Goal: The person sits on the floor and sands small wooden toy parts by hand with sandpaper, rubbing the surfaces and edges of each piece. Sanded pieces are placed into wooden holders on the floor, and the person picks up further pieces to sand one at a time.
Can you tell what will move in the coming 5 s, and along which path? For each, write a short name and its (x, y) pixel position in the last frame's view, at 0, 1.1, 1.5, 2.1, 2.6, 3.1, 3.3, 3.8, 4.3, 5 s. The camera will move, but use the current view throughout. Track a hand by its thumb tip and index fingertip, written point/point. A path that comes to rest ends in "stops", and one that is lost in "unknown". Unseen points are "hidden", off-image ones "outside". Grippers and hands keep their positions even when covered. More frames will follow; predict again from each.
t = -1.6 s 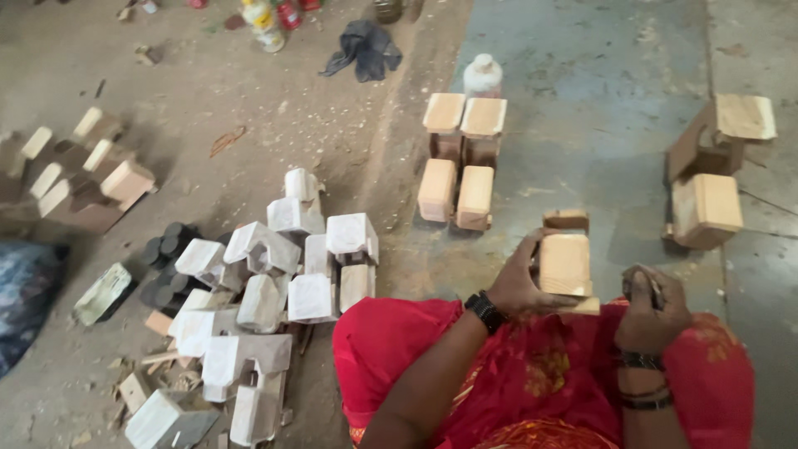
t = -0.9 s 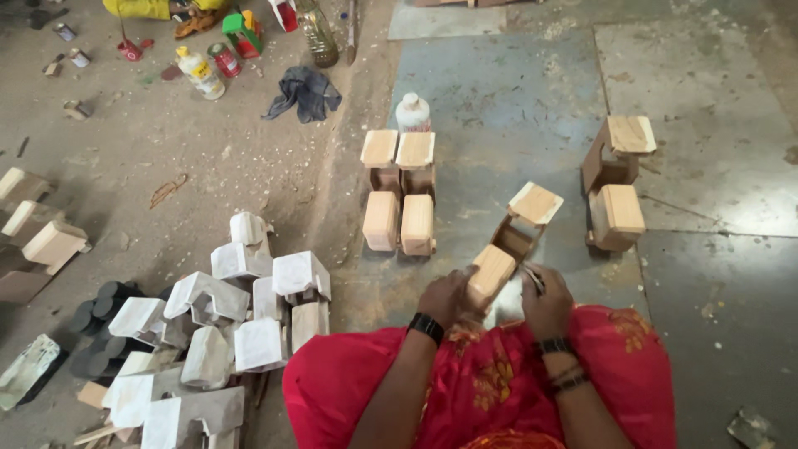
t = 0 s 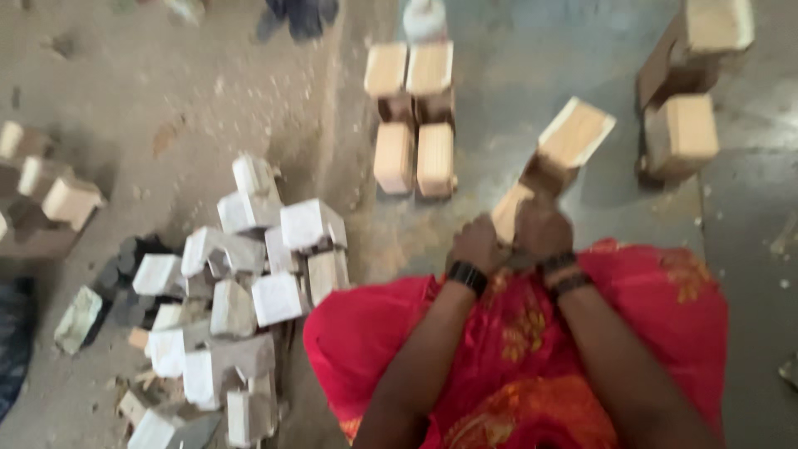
folded piece of sandpaper: hidden hidden hidden hidden hidden hidden hidden hidden (528, 204) (545, 202)
right hand: (508, 234)/(516, 226) (529, 206)/(534, 210) (526, 226)/(531, 227) (532, 229)/(532, 227) (521, 221)/(526, 220) (505, 223)/(509, 226) (520, 209)/(526, 213) (514, 219)/(516, 218) (517, 217)/(522, 217) (535, 206)/(539, 210)

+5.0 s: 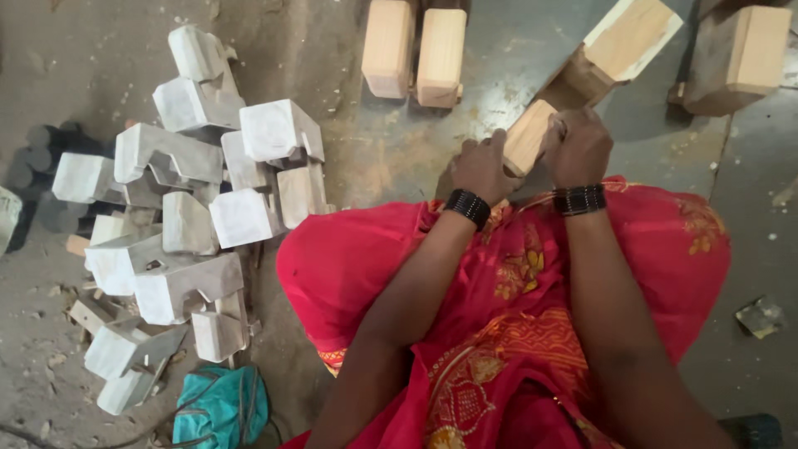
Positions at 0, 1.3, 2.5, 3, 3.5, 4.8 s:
wooden toy truck body: (580, 85) (597, 75) (601, 69) (596, 72) (580, 78) (576, 86)
folded piece of sandpaper: (557, 126) hidden (583, 113) hidden hidden (516, 138)
left hand: (513, 179)/(500, 146) (531, 170)/(517, 139) (544, 169)/(522, 128) (532, 158)/(517, 133) (521, 173)/(502, 140) (513, 131)/(504, 137)
right hand: (545, 130)/(548, 136) (550, 139)/(550, 137) (572, 114)/(576, 114) (551, 114)/(555, 117) (543, 104)/(549, 110) (529, 123)/(528, 120)

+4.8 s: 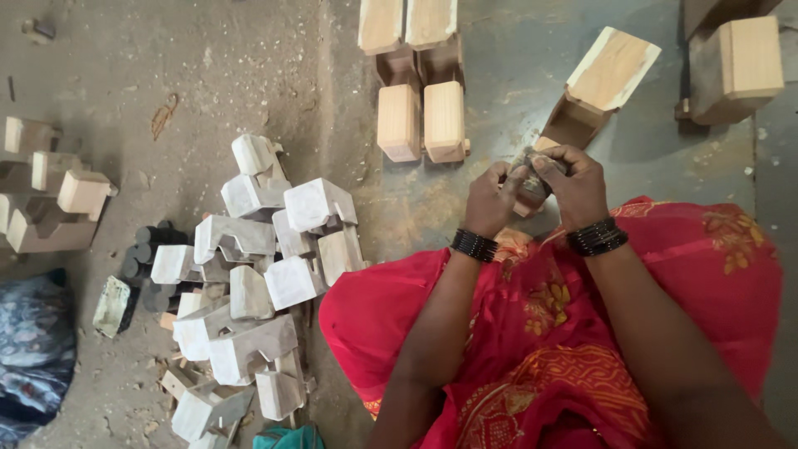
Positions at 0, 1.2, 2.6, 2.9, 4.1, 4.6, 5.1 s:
wooden toy truck body: (576, 121) (571, 123) (532, 156) (529, 155) (523, 160) (523, 154) (521, 160)
folded piece of sandpaper: (530, 177) (523, 183) (601, 114) (574, 102) (579, 118) (527, 137) (562, 114)
left hand: (524, 171)/(519, 177) (526, 205)/(503, 177) (500, 213)/(474, 163) (483, 198)/(477, 162) (485, 210)/(472, 167) stops
right hand: (538, 161)/(538, 159) (537, 181)/(538, 175) (607, 136)/(605, 121) (565, 130)/(567, 127) (570, 151)/(564, 141) (540, 160)/(533, 135) (564, 141)/(561, 122)

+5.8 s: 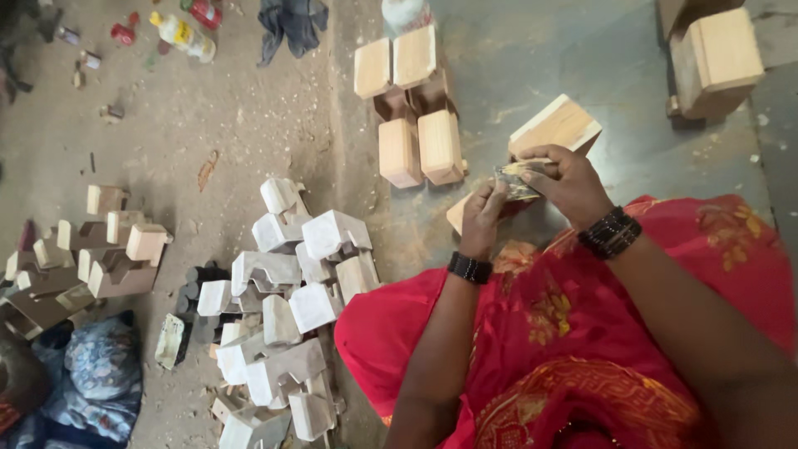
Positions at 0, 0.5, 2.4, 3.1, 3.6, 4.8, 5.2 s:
folded piece of sandpaper: (524, 177) (557, 128) hidden (555, 141) (576, 127) (520, 152) (575, 111)
left hand: (499, 186)/(505, 185) (492, 189)/(482, 182) (517, 210)/(482, 183) (515, 210)/(479, 185) (510, 212)/(478, 186) (511, 214)/(481, 186) (494, 213)/(462, 190)
right hand: (523, 174)/(517, 154) (564, 155)/(555, 139) (558, 144)/(582, 139) (554, 160)/(578, 142) (617, 147)/(587, 137) (545, 151)/(541, 129) (596, 123)/(583, 103)

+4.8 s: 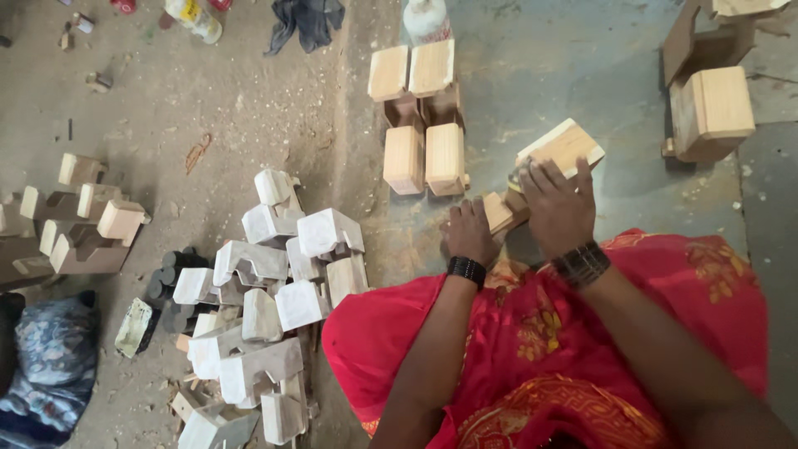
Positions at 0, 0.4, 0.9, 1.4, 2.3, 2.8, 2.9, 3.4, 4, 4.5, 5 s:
wooden toy truck body: (526, 187) (523, 192) (509, 190) (512, 187) (509, 189) (483, 185) (477, 183) (545, 185) (539, 198) (513, 192) (520, 200)
folded piece of sandpaper: (520, 173) (577, 141) (550, 155) (549, 151) (554, 161) (579, 159) (554, 164) (644, 134) (496, 180) (507, 191) (519, 191)
left hand: (504, 232)/(478, 202) (490, 230)/(460, 204) (505, 194)/(496, 147) (503, 192)/(500, 149) (511, 190)/(501, 151) (447, 214)/(423, 173) (443, 219)/(415, 179) (488, 202)/(473, 164) (487, 176)/(499, 163) (464, 162)/(498, 167) (478, 182)/(515, 188)
right hand: (544, 175)/(543, 153) (595, 155)/(586, 134) (563, 176)/(554, 155) (554, 180)/(551, 158) (553, 181)/(548, 163) (580, 153)/(571, 140) (562, 159)/(553, 144) (646, 136)/(643, 125) (502, 188)/(502, 182) (532, 210)/(513, 193) (511, 228)/(506, 213)

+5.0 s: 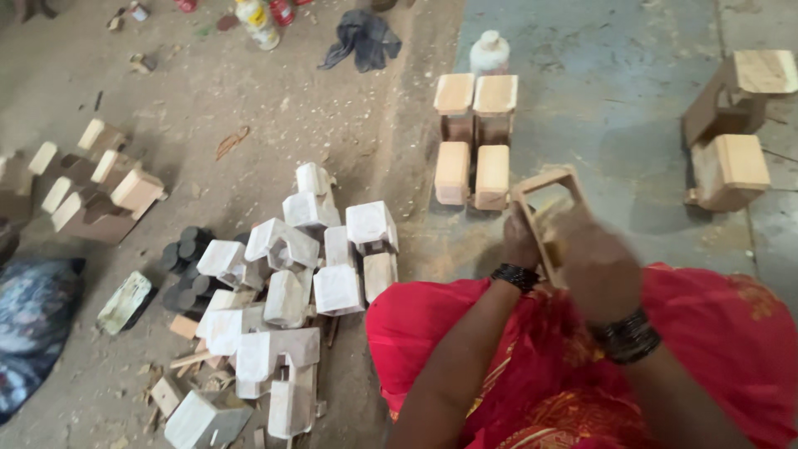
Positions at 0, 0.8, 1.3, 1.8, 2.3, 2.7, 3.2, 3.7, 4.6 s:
wooden toy truck body: (555, 224) (553, 225) (552, 225) (544, 218) (544, 224) (536, 224) (533, 221) (520, 214) (535, 224)
folded piece of sandpaper: (574, 204) (582, 210) (576, 260) (557, 264) (589, 249) (544, 270) (571, 254) (569, 234) (576, 233)
left hand: (518, 203)/(549, 214) (507, 204)/(529, 222) (499, 210)/(524, 225) (492, 205)/(518, 218) (490, 203)/(513, 212) (486, 206)/(508, 211) (481, 206)/(503, 214) (470, 206)/(495, 221) (487, 207)/(512, 220)
right hand: (561, 237)/(556, 225) (593, 223)/(586, 206) (596, 281)/(580, 258) (594, 279)/(575, 263) (598, 275)/(578, 262) (588, 281)/(567, 267) (587, 275)/(566, 263) (573, 271)/(555, 253) (602, 250)/(587, 229)

